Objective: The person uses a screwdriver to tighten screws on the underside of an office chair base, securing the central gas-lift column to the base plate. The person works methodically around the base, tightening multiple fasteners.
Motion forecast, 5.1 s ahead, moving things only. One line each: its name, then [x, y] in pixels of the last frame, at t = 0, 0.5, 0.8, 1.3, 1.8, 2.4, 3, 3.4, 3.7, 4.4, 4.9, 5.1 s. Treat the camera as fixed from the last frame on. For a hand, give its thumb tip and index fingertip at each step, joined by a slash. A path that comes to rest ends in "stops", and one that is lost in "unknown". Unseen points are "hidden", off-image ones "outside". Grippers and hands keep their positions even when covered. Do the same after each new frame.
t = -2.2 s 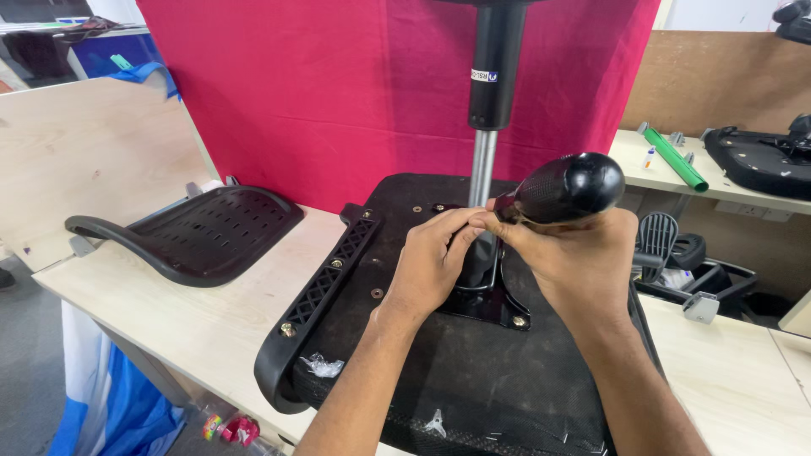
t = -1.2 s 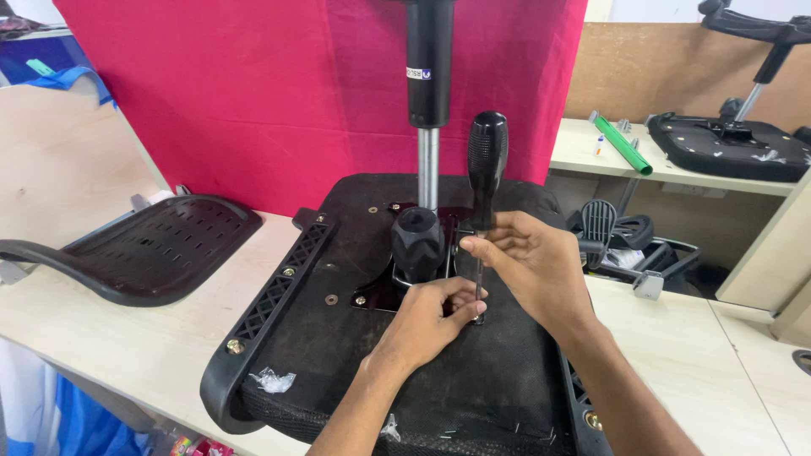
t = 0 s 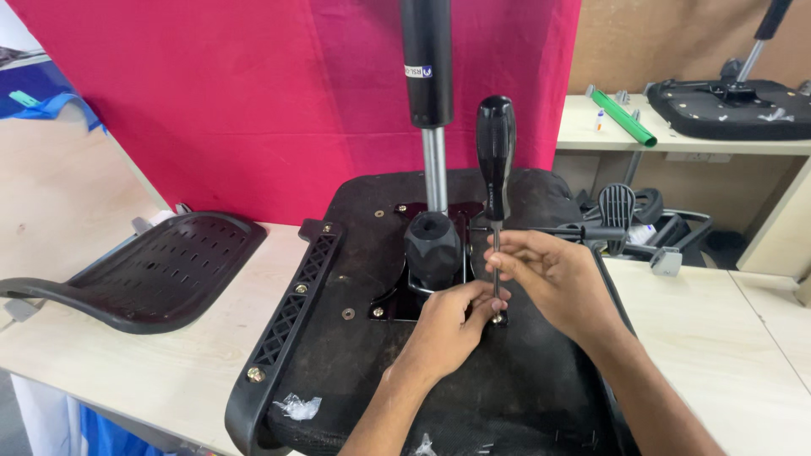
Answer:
black-handled screwdriver: [495, 196] [514, 214] [506, 212] [502, 214] [505, 216] [527, 215] [523, 213] [525, 214] [517, 216] [526, 224] [522, 217] [528, 216]
right hand: [503, 261]/[494, 240] [509, 272]/[491, 261] [509, 274]/[497, 261] [506, 282]/[491, 271] [509, 287]/[497, 266] [514, 283]/[508, 265] [507, 284]/[497, 264] [505, 287]/[503, 267] [506, 284]/[489, 264] [503, 294]/[493, 292] [505, 292]/[496, 271] [504, 288]/[488, 271]

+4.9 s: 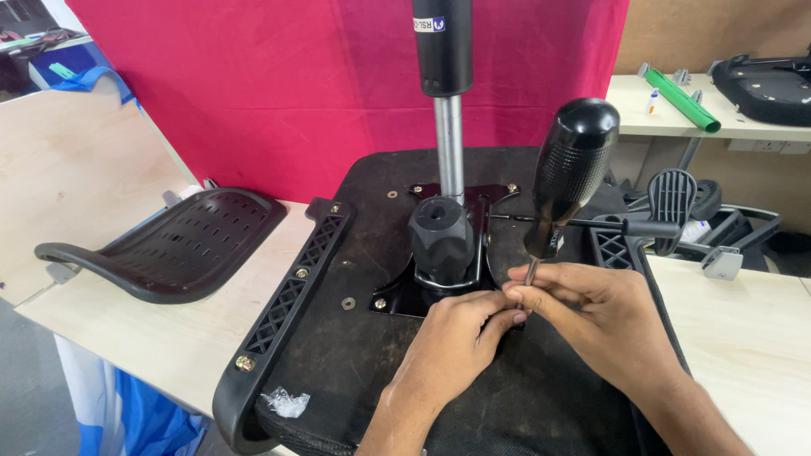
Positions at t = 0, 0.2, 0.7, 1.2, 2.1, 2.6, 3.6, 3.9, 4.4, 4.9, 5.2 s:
black-handled screwdriver: [556, 209] [564, 208] [549, 209] [553, 202] [581, 231] [568, 211] [552, 221] [587, 242] [585, 210] [567, 200] [589, 209]
right hand: [527, 298]/[520, 271] [527, 293]/[510, 271] [526, 301]/[517, 280] [526, 296]/[521, 272] [532, 298]/[515, 284] [526, 290]/[522, 276] [518, 293]/[528, 288] [519, 301]/[509, 294] [529, 292]/[526, 275] [527, 287]/[521, 270] [535, 285]/[513, 284]

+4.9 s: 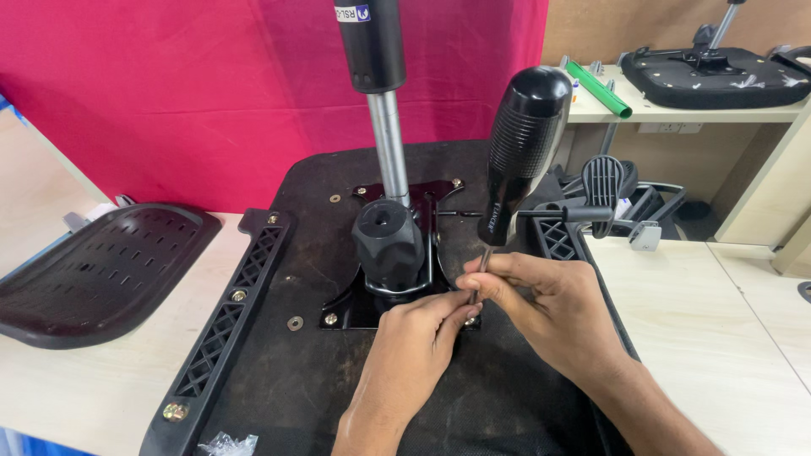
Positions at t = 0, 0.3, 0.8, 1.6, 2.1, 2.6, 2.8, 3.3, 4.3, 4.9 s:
black-handled screwdriver: [509, 193] [531, 200] [519, 190] [504, 202] [506, 194] [509, 197] [506, 192] [502, 191] [453, 222] [222, 208]
left hand: [474, 308]/[477, 297] [470, 308]/[474, 304] [474, 308]/[477, 297] [475, 310]/[477, 308] [478, 314]/[478, 307] [471, 311]/[476, 311] [477, 312]/[479, 304] [475, 312]/[479, 307] [363, 315]/[367, 300] [315, 296]/[314, 287]
right hand: [478, 285]/[470, 268] [485, 282]/[464, 283] [478, 287]/[476, 268] [481, 293]/[466, 269] [480, 291]/[475, 270] [483, 286]/[468, 270] [483, 285]/[480, 267] [478, 285]/[471, 269] [384, 299]/[373, 287] [284, 270]/[270, 262]

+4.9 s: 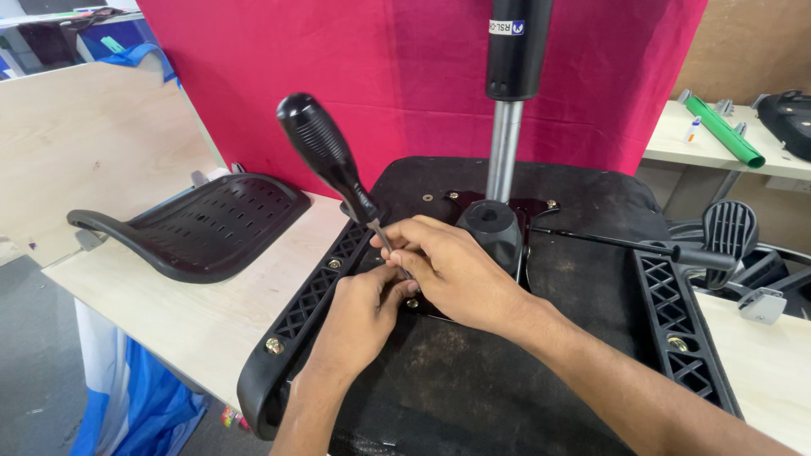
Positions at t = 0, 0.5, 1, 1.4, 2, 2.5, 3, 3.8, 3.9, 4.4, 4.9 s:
black-handled screwdriver: [351, 190] [375, 183] [380, 188] [373, 193] [375, 192] [370, 198] [366, 201] [383, 190] [382, 190] [390, 193] [400, 185]
right hand: [396, 254]/[382, 245] [398, 248]/[389, 242] [398, 252]/[388, 248] [398, 261]/[393, 253] [406, 259]/[398, 250] [408, 264]/[402, 249] [404, 266]/[401, 260] [399, 264]/[404, 253] [399, 264]/[402, 254] [398, 261]/[400, 251] [405, 256]/[401, 241]

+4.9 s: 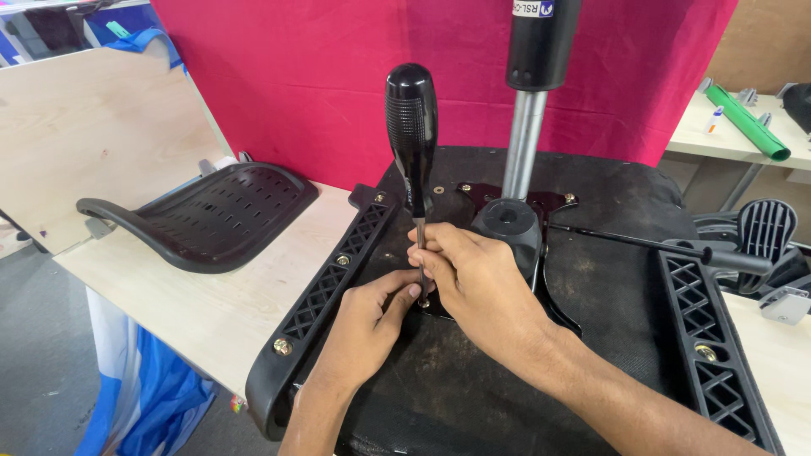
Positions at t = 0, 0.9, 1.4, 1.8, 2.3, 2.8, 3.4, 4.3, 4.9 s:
black-handled screwdriver: [416, 180] [422, 179] [428, 177] [427, 174] [434, 172] [424, 169] [444, 172] [447, 183] [450, 177]
right hand: [420, 256]/[416, 240] [419, 241]/[420, 237] [431, 224]/[420, 194] [438, 202]/[412, 185] [444, 191]/[412, 202] [436, 185]/[406, 165] [424, 169]/[414, 187] [406, 177]/[446, 232] [418, 158]/[431, 207]

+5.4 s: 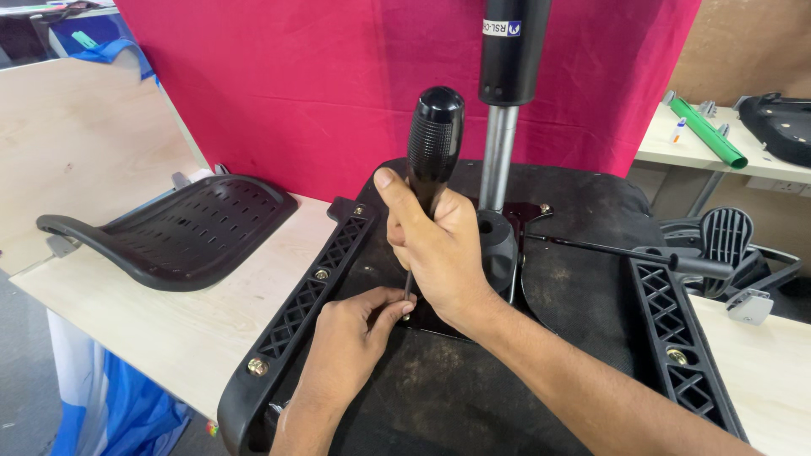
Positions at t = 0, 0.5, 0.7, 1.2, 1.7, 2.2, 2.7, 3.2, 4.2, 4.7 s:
black-handled screwdriver: [426, 193] [416, 195] [405, 200] [420, 191] [417, 191] [428, 190] [478, 184] [629, 270] [705, 314] [705, 321]
left hand: [408, 305]/[407, 300] [408, 310]/[405, 302] [411, 306]/[407, 297] [407, 303]/[409, 294] [404, 301]/[407, 293] [402, 304]/[404, 294] [411, 310]/[401, 317] [367, 293]/[353, 264] [347, 269]/[318, 262] [348, 269]/[318, 263]
right hand: [388, 177]/[408, 235] [361, 205]/[411, 241] [364, 192]/[390, 237] [382, 172]/[400, 225] [375, 173]/[389, 220] [383, 176]/[388, 217] [443, 155]/[449, 193] [610, 290]/[632, 300] [657, 317]/[700, 363] [659, 320]/[695, 363]

